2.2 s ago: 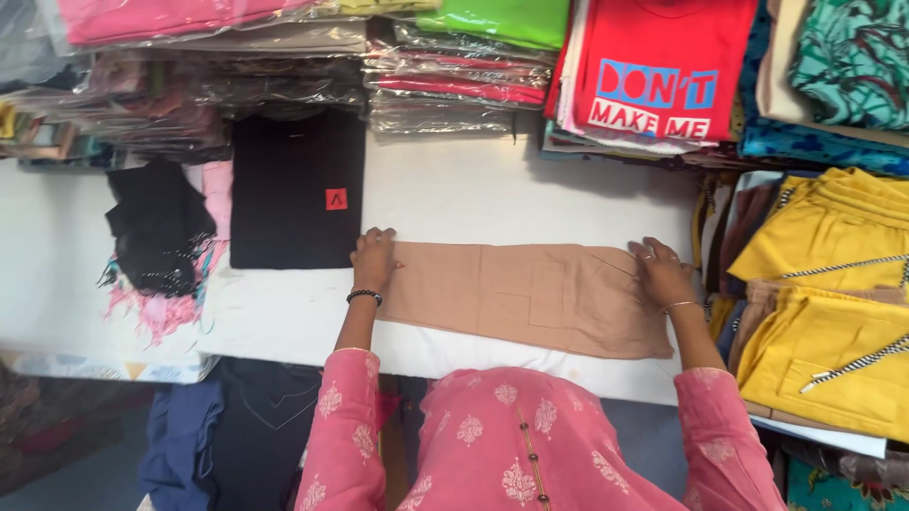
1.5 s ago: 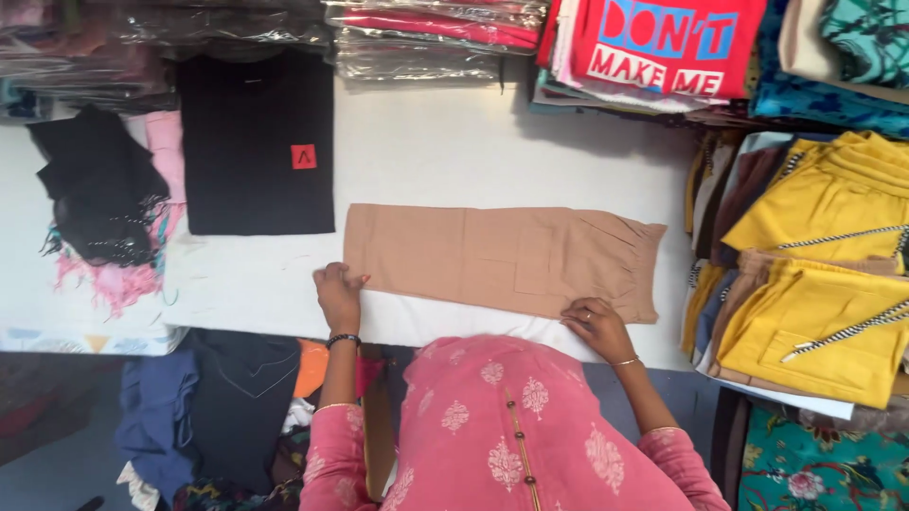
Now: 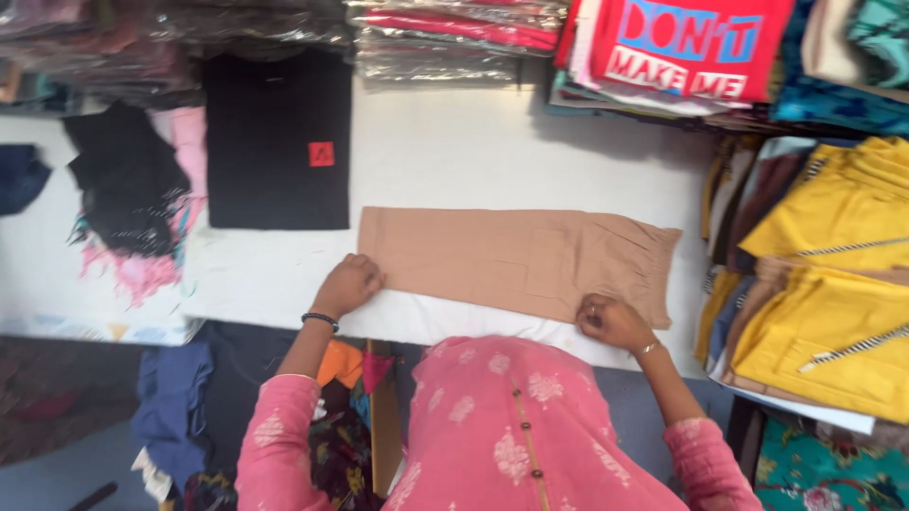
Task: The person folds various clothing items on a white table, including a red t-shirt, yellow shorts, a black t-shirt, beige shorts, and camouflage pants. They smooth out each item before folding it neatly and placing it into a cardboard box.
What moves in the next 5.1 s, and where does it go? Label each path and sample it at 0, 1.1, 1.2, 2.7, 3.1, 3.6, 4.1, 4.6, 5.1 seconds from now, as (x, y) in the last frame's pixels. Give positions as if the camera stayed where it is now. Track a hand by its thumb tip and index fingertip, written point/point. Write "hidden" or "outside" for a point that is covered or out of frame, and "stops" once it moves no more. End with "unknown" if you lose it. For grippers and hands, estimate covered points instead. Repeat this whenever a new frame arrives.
beige pants: (517, 264) (518, 202) (523, 206) (536, 252) (538, 245) (570, 247) (600, 256) (586, 255) (577, 254)
left hand: (377, 275)/(374, 273) (329, 216)/(334, 206) (326, 241)/(341, 230) (418, 238)/(405, 224) (423, 237)/(417, 212) (505, 246)/(488, 203) (499, 288)/(504, 275) (513, 246)/(519, 240) (508, 252)/(504, 231)
right hand: (587, 319)/(586, 313) (707, 234)/(691, 222) (691, 259)/(666, 251) (605, 292)/(597, 275) (487, 232)/(478, 220) (505, 237)/(497, 243) (659, 263)/(654, 263) (519, 279)/(528, 253) (563, 262)/(583, 247)

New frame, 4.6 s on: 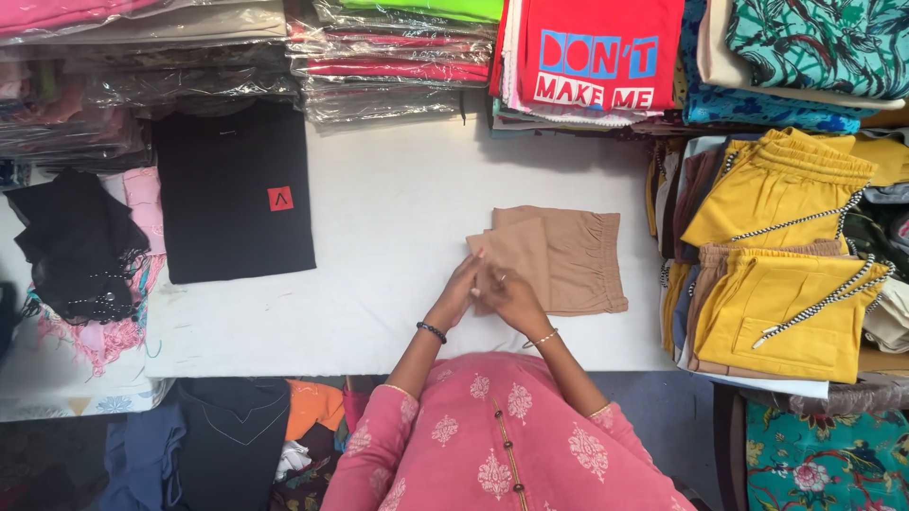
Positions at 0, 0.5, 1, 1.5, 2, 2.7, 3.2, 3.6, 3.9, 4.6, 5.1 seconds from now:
beige pants: (551, 260) (543, 260) (552, 260) (507, 239) (483, 249) (499, 253) (502, 258) (515, 269) (502, 266) (499, 259) (498, 252)
left hand: (480, 260)/(486, 253) (477, 267)/(470, 246) (488, 258)/(474, 236) (432, 253)/(447, 247) (411, 267)/(392, 245) (422, 261)/(403, 260) (491, 275)/(490, 264) (550, 283)/(537, 275) (509, 252)/(517, 257) (493, 262)/(488, 247) (462, 257)/(450, 233)
right hand: (490, 291)/(496, 265) (531, 269)/(548, 253) (528, 265)/(530, 251) (458, 258)/(465, 235) (559, 260)/(553, 246) (492, 281)/(509, 265) (569, 278)/(567, 269) (624, 287)/(614, 268) (505, 332)/(492, 315) (535, 307)/(547, 299) (582, 309)/(599, 284)

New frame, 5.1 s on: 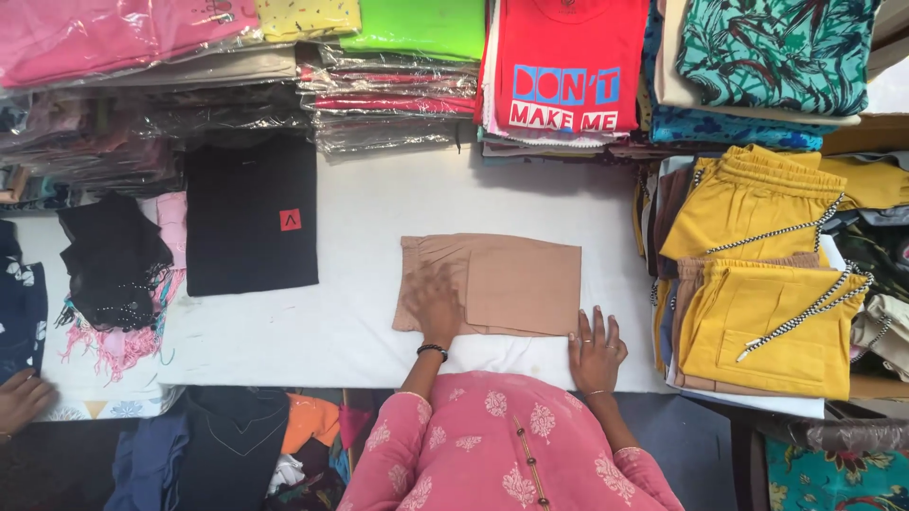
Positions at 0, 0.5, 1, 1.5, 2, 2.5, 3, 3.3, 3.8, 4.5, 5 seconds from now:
beige pants: (489, 284) (512, 291) (527, 294) (543, 288) (514, 303) (508, 327) (805, 264) (815, 221) (832, 217) (814, 186) (814, 186)
camouflage pants: (875, 253) (875, 253) (875, 253) (875, 253) (875, 253) (875, 253) (875, 253) (875, 253) (875, 253) (880, 254) (906, 267)
left hand: (454, 289)/(443, 267) (468, 288)/(451, 262) (525, 357)/(529, 311) (538, 338)/(539, 295) (470, 286)/(485, 281) (480, 324)/(476, 300) (730, 290)/(722, 248) (719, 271)/(705, 238) (713, 268)/(689, 244) (582, 320)/(566, 306) (555, 321)/(545, 310)
right hand: (572, 337)/(588, 313) (572, 314)/(566, 298) (556, 302)/(576, 287) (560, 292)/(550, 292) (556, 310)/(556, 302) (540, 327)/(541, 311) (853, 297)/(848, 275) (875, 273)/(874, 260) (834, 301)/(823, 315) (870, 298)/(884, 301) outside

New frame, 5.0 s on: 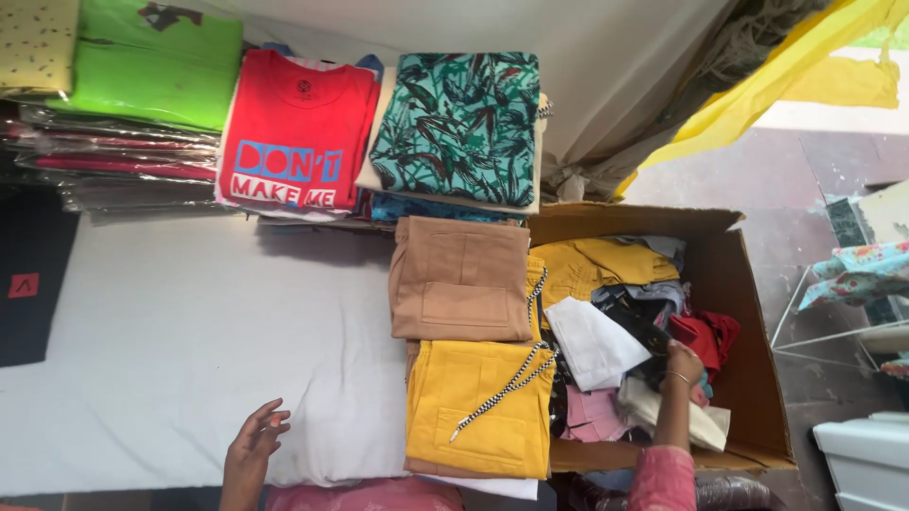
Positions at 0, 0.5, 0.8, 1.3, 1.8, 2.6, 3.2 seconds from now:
camouflage pants: (639, 324) (659, 345) (301, 391) (305, 374) (120, 408) outside (97, 413)
left hand: (274, 415)/(278, 400) (199, 384)/(226, 364) (194, 386)/(230, 362) (232, 379)/(238, 367) (194, 410)/(210, 377) (86, 393)/(95, 367) (64, 358)/(91, 365)
right hand: (672, 339)/(675, 337) (747, 384)/(722, 336) outside/(191, 491) (421, 376)/(419, 378) (188, 421)/(200, 373) (179, 354)/(194, 323) (306, 314)/(309, 325)

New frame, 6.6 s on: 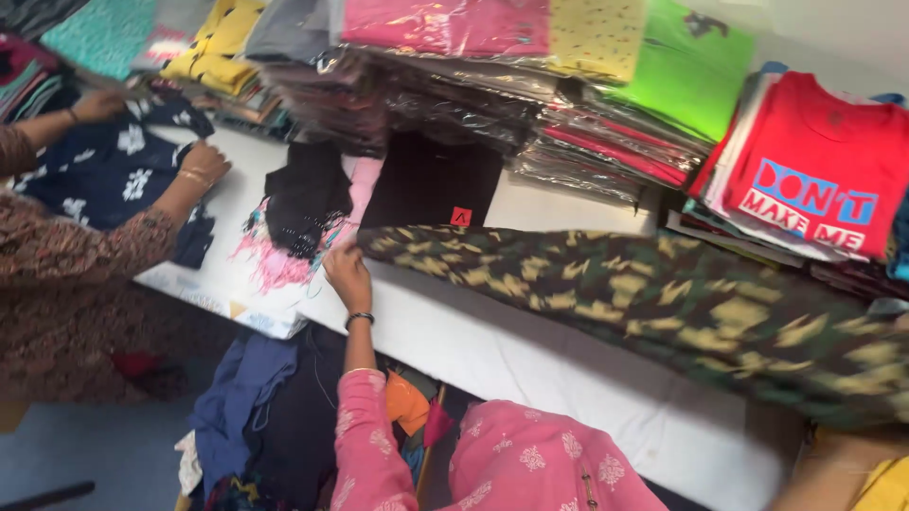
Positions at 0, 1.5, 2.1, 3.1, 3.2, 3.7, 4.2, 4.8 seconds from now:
camouflage pants: (660, 305) (573, 312) (573, 314) (550, 350) (556, 333) (564, 332) (567, 329) (532, 296)
left hand: (360, 262)/(363, 255) (388, 249)/(381, 239) (395, 260)/(386, 240) (319, 292)/(305, 277) (340, 275)/(327, 259) (366, 261)/(355, 260) (368, 265)/(342, 274) (319, 234)/(298, 229)
right hand: (900, 381)/(900, 357) (665, 289)/(670, 275) (659, 296)/(668, 289) (700, 321)/(701, 311) (680, 311)/(684, 298) (649, 323)/(660, 315) (645, 313)/(660, 308) (604, 287)/(614, 270)

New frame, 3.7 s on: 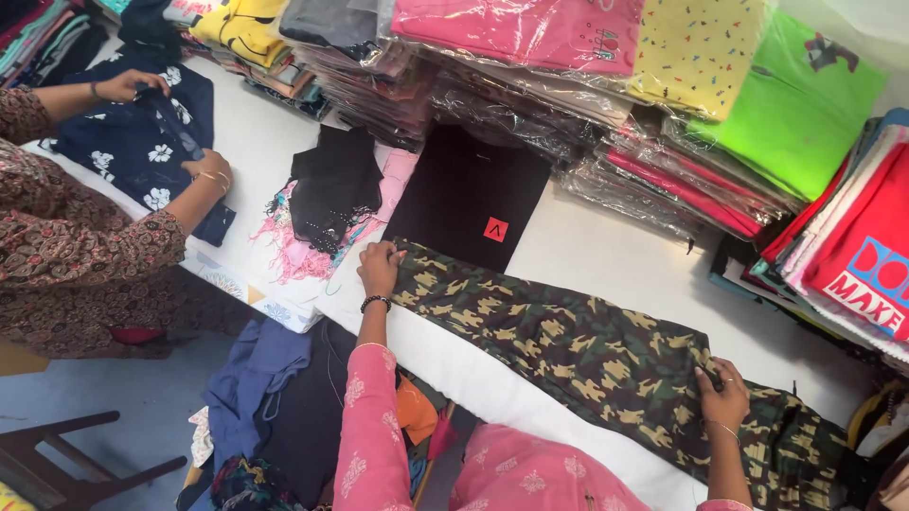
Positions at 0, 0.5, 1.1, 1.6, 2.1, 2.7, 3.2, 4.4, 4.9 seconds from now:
camouflage pants: (604, 363) (607, 360) (577, 323) (559, 319) (562, 323) (534, 315) (566, 339) (605, 363) (609, 364)
left hand: (405, 253)/(393, 250) (405, 257)/(378, 261) (360, 220)/(340, 212) (385, 249)/(383, 264) (377, 260)/(379, 272) (375, 262)/(374, 282) (429, 292)/(424, 291) (401, 234)/(389, 225) (404, 234)/(382, 226)
right hand: (698, 369)/(711, 362) (695, 356)/(711, 353) (657, 325)/(672, 309) (628, 400)/(631, 385) (642, 419)/(639, 408) (734, 451)/(766, 465) (781, 495)/(786, 498) (732, 430)/(751, 424) (734, 426)/(755, 421)

